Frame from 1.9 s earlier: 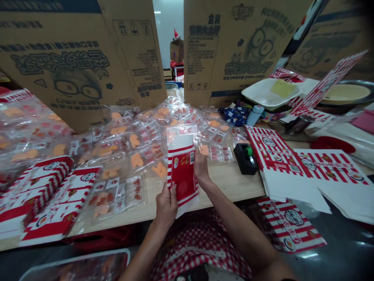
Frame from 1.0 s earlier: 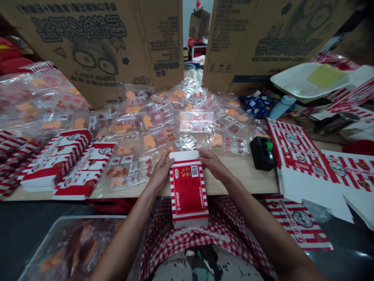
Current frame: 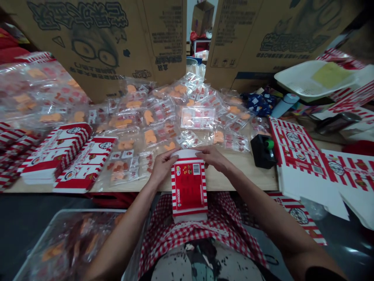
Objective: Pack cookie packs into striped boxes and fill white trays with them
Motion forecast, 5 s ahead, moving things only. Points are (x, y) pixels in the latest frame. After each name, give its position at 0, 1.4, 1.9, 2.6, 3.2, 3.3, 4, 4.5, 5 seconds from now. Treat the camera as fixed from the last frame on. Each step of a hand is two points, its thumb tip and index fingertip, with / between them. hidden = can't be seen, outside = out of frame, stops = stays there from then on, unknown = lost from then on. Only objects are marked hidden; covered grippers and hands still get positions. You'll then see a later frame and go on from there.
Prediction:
red and white striped box: (189, 187) (189, 190) (189, 195) (216, 151) (208, 144) (204, 143) (194, 151) (189, 151) (201, 173)
left hand: (180, 156)/(181, 151) (180, 161)/(182, 156) (179, 175)/(180, 170) (210, 152)/(213, 150) (199, 148)/(199, 148) (198, 147)/(198, 149) (194, 152)/(194, 145) (190, 148)/(194, 142) (173, 181)/(187, 179)
right hand: (195, 156)/(189, 153) (196, 163)/(197, 162) (201, 172)/(194, 172) (268, 150)/(266, 152) (266, 163)/(271, 166) (268, 164)/(271, 167) (199, 147)/(200, 129) (196, 150)/(195, 127) (246, 161)/(240, 153)

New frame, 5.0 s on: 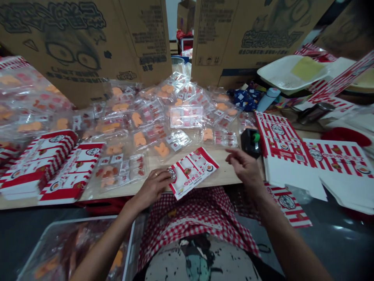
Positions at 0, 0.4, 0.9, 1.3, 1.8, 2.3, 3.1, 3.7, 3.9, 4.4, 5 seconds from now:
red and white striped box: (192, 172) (188, 171) (183, 172) (176, 168) (177, 176) (175, 173) (171, 160) (175, 167) (176, 169) (171, 170) (182, 159)
clear plastic cookie pack: (220, 137) (220, 137) (220, 132) (221, 143) (220, 151) (217, 167) (224, 161) (220, 169) (220, 169) (211, 167) (210, 144)
left hand: (164, 182)/(178, 179) (179, 193)/(190, 175) (179, 164)/(179, 155) (191, 181)/(182, 164) (193, 191)/(193, 160) (194, 184)/(193, 156) (188, 172)/(191, 143) (190, 182)/(196, 153) (194, 182)/(200, 156) (155, 163)/(148, 155) (161, 158)/(156, 153)
right hand: (232, 156)/(227, 149) (216, 160)/(212, 156) (221, 140)/(214, 131) (231, 151)/(218, 141) (221, 154)/(216, 140) (212, 157)/(213, 156) (218, 146)/(210, 135) (213, 156)/(200, 154) (209, 160)/(198, 160) (239, 161)/(235, 159) (221, 134)/(215, 129)

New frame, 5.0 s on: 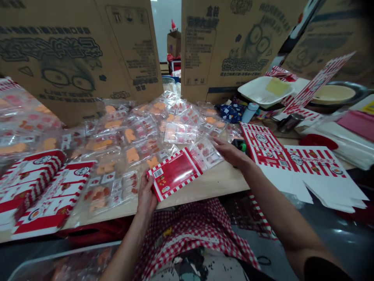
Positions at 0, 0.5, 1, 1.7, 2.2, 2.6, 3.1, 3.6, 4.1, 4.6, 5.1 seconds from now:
red and white striped box: (175, 173) (185, 158) (176, 172) (181, 167) (179, 169) (180, 171) (179, 171) (178, 175) (179, 175) (178, 171) (177, 169)
clear plastic cookie pack: (202, 156) (190, 135) hidden hidden hidden hidden hidden hidden hidden hidden hidden
left hand: (153, 173)/(149, 168) (164, 170)/(160, 168) (167, 169)/(154, 152) (169, 174)/(164, 163) (163, 159)/(152, 152) (163, 165)/(161, 163) (166, 161)/(169, 151) (167, 170)/(166, 156) (164, 162)/(167, 159) (162, 164)/(168, 161) (162, 165)/(169, 161)
right hand: (209, 146)/(204, 142) (197, 134)/(179, 122) (190, 165)/(171, 160) (205, 161)/(203, 145) (200, 162)/(190, 159) (199, 163)/(192, 160) (195, 159)/(191, 148) (197, 166)/(191, 163) (192, 161)/(182, 157) (195, 160)/(191, 161) (194, 159)/(190, 162)

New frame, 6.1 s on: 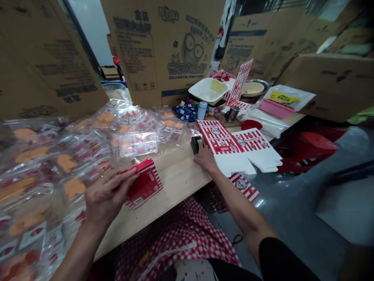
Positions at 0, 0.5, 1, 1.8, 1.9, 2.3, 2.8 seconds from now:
red and white striped box: (142, 183) (140, 185) (138, 186) (139, 186) (138, 189) (133, 192) (137, 189)
black tape dispenser with green core: (198, 145) (180, 161) (182, 150) (186, 152) stops
left hand: (133, 180)/(136, 172) (133, 181)/(135, 175) (134, 182)/(135, 176) (133, 184)/(132, 182) (132, 187)/(130, 189) (127, 193)/(126, 189) (126, 199)/(134, 190)
right hand: (197, 157)/(199, 142) (189, 160)/(191, 161) (182, 154)/(183, 153) unknown

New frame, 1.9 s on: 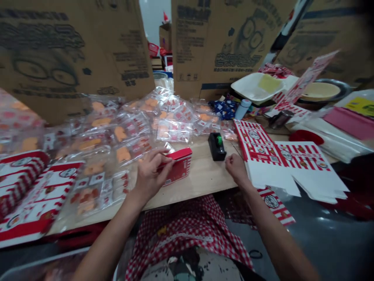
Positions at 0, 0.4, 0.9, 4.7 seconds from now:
left hand: (171, 163)/(170, 164) (167, 166)/(168, 162) (167, 172)/(175, 166) unknown
right hand: (223, 158)/(224, 160) (179, 169)/(173, 153) (176, 169)/(175, 149) (180, 191)/(173, 192)

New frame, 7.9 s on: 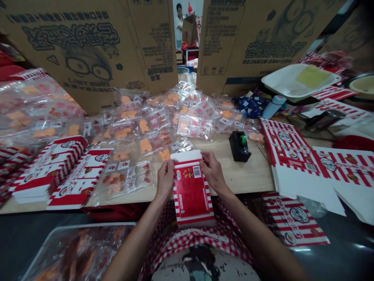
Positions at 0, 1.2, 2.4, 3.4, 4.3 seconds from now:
red and white striped box: (191, 190) (193, 197) (195, 206) (212, 159) (209, 161)
left hand: (174, 161)/(177, 166) (186, 165)/(186, 159) (182, 177)/(185, 173) (199, 160)/(203, 157) (207, 163)/(207, 157)
right hand: (200, 162)/(199, 156) (198, 163)/(190, 160) (204, 176)/(196, 176) (245, 147)/(247, 149) (214, 158)/(214, 142)

